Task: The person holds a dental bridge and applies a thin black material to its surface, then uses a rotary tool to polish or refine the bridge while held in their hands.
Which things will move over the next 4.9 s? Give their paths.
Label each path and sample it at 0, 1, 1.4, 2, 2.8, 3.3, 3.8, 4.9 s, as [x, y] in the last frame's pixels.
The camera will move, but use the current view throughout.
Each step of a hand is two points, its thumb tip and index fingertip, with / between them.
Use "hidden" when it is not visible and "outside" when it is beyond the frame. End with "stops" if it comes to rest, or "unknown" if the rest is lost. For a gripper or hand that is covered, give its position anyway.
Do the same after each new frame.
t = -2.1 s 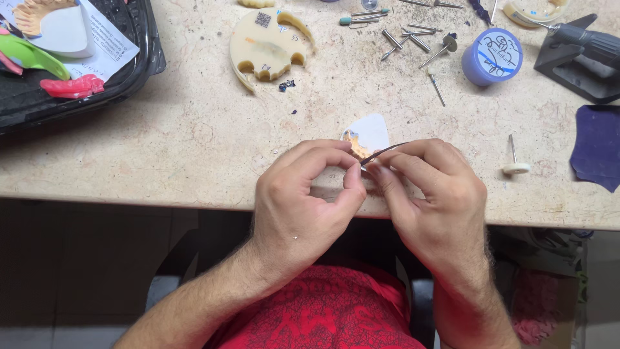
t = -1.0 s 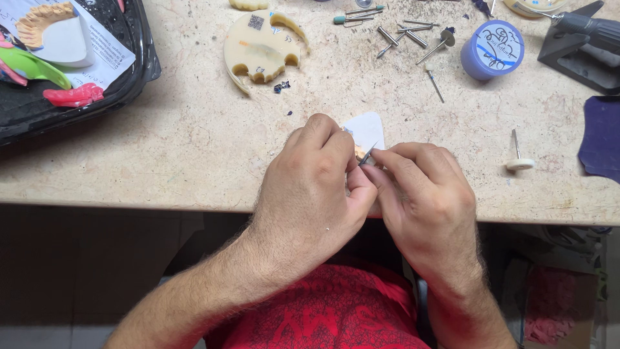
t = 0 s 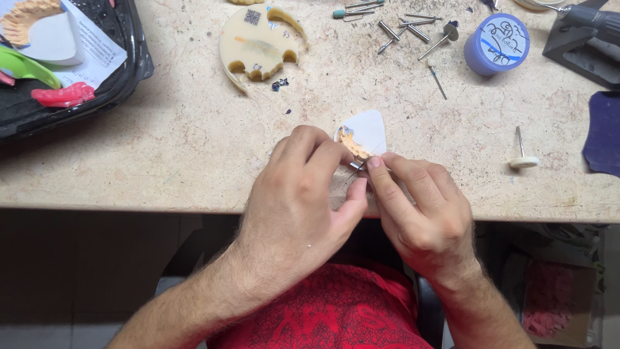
small strip of dark blue articulating paper: [356, 169] [361, 157] [364, 159] [364, 159] [365, 158] [364, 157] [363, 157] hidden
left hand: [357, 186]/[345, 160] [354, 173]/[347, 164] [354, 173]/[346, 167] [353, 174]/[343, 167] [352, 171]/[343, 167] [356, 173]/[346, 166] [356, 171]/[348, 167] [320, 156]/[295, 147]
right hand: [382, 189]/[373, 158] [370, 172]/[380, 155] [369, 170]/[377, 156] [369, 170]/[379, 158] [372, 177]/[373, 160] [379, 189]/[370, 161] [379, 189]/[370, 162] [368, 164]/[374, 153]

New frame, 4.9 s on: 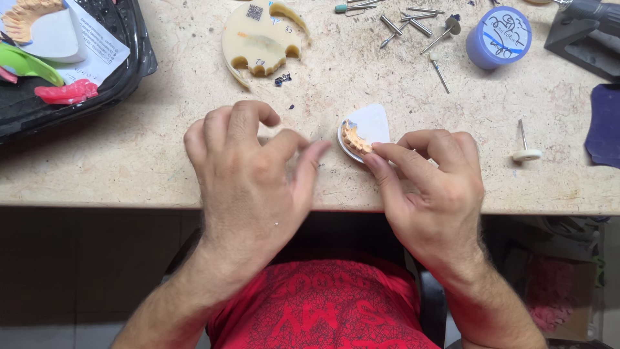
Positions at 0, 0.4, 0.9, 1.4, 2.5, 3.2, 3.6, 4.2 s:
dental model with orange teeth on white base: [363, 133] [367, 127] [374, 154] stops
small tooth-colored dental bridge piece: hidden hidden [419, 144] [497, 100] hidden [425, 21] [421, 62] [427, 69]
gray rotary handpiece: [595, 11] [595, 11] [595, 11] [595, 11] hidden outside [479, 30] [471, 43]
left hand: [324, 151]/[300, 143] [361, 177]/[368, 139] [411, 165]/[426, 123] [460, 108]/[498, 89] unknown
right hand: [373, 159]/[379, 147] [374, 161]/[378, 148] [425, 149]/[408, 140] outside unknown

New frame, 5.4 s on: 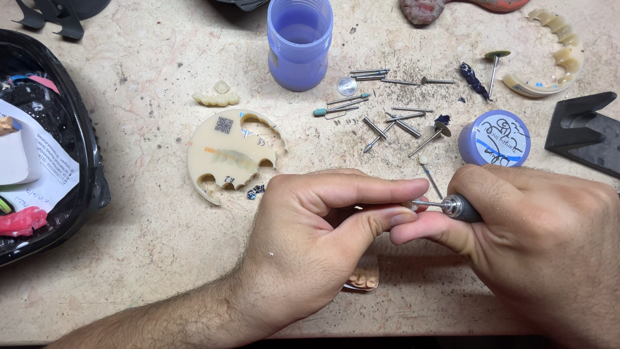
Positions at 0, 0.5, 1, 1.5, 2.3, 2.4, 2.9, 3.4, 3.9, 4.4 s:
dental model with orange teeth on white base: [363, 272] [363, 272] [363, 272] [358, 249] [357, 231] [356, 230] [358, 231] [357, 233] [359, 234] [360, 223]
small tooth-colored dental bridge piece: [419, 204] [419, 207] [399, 230] [382, 249] [384, 233] [384, 233] [387, 233] [387, 233] [384, 234] [380, 217]
gray rotary handpiece: [465, 207] [462, 214] [538, 265] [438, 278] [430, 257] [430, 258] [428, 249] [427, 253] [425, 252] [438, 238]
left hand: [392, 209]/[417, 189] [395, 213]/[419, 189] [421, 228]/[430, 197] [345, 279]/[346, 220] [366, 273]/[352, 199] [366, 274]/[352, 199] [366, 275]/[351, 203] [364, 276]/[350, 204] [366, 275]/[351, 202] [372, 255]/[352, 195]
right hand: [406, 230]/[480, 218] [403, 235]/[477, 222] [448, 220]/[454, 206] [399, 275]/[383, 242] [397, 251]/[381, 224] [401, 252]/[381, 226] [394, 256]/[383, 223] [398, 254]/[385, 219] [397, 252]/[388, 227] [400, 251]/[380, 181]

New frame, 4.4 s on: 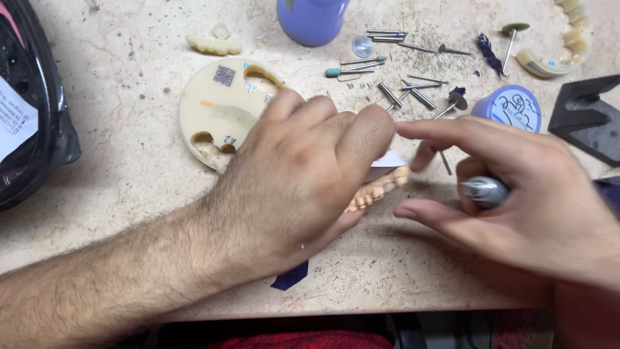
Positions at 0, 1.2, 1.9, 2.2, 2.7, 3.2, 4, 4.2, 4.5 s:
dental model with orange teeth on white base: [381, 179] [412, 224] [393, 207] [399, 221] [399, 221] [399, 221] [399, 221] [417, 228] [407, 246]
small strip of dark blue articulating paper: [291, 276] [291, 276] [291, 276] [291, 276] [319, 261] [339, 235] [434, 334] [458, 242] [455, 247]
small tooth-colored dental bridge piece: [402, 174] hidden [419, 209] [433, 232] [433, 232] [433, 232] [433, 232] hidden hidden
gray rotary handpiece: [485, 191] [530, 221] [579, 120] [595, 87] [617, 42] outside [614, 105] stops
left hand: [385, 216]/[373, 149] [421, 232]/[415, 174] [386, 244]/[388, 169] [399, 224]/[424, 127] [317, 308]/[311, 297] [317, 273]/[307, 275] outside [431, 265]/[433, 234] [413, 278]/[412, 265]
right hand: [409, 213]/[397, 138] [445, 235]/[417, 192] [614, 141]/outside outside outside outside [450, 328]/[430, 316] [471, 265]/[467, 255] [463, 266]/[466, 261]

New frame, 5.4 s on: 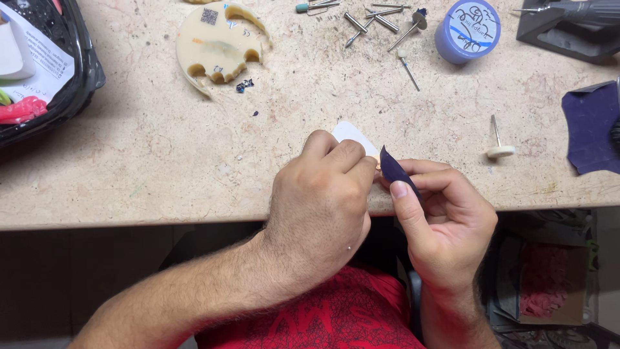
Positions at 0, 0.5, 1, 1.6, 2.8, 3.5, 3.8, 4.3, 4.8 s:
small strip of dark blue articulating paper: [396, 173] [397, 172] [395, 178] [405, 181] [412, 173] stops
left hand: [357, 196]/[370, 171] [363, 193]/[372, 164] [357, 171]/[361, 157] [360, 180]/[364, 165] [371, 186]/[370, 172] [372, 185]/[370, 171] [375, 188]/[372, 167] [372, 186]/[371, 161] [368, 191]/[371, 158]
right hand: [397, 186]/[402, 181] [399, 185]/[404, 180] [395, 184]/[403, 180] [406, 185]/[410, 185] [413, 179]/[412, 179] [411, 180]/[412, 181] [410, 179]/[411, 181] [409, 181]/[412, 181] [408, 181]/[411, 171]

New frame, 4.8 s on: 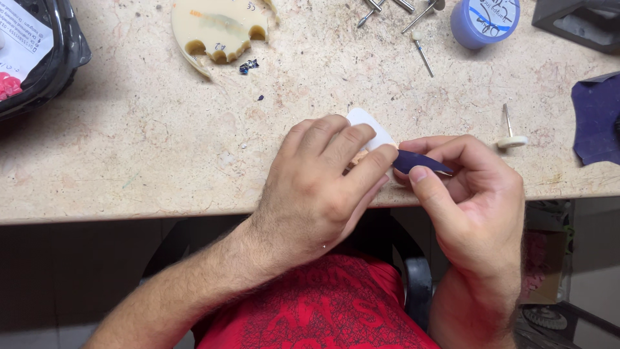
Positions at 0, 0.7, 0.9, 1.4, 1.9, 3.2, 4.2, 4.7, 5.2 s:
small strip of dark blue articulating paper: [419, 163] [417, 163] [416, 164] [416, 163] [418, 164] [417, 166] [414, 166] [419, 163] [463, 183]
left hand: [378, 181]/[385, 146] [377, 190]/[383, 160] [380, 190]/[383, 160] [386, 192]/[383, 164] [384, 191]/[381, 170] [380, 187]/[379, 171] [383, 183]/[378, 172] [378, 184]/[377, 170] [367, 174]/[382, 145]
right hand: [417, 171]/[421, 161] [408, 164]/[413, 157] [410, 162]/[413, 158] [412, 162]/[415, 161] [415, 163]/[417, 158] [407, 166]/[410, 158] [403, 164]/[407, 154] [414, 166]/[415, 157] [458, 183]/[463, 180]

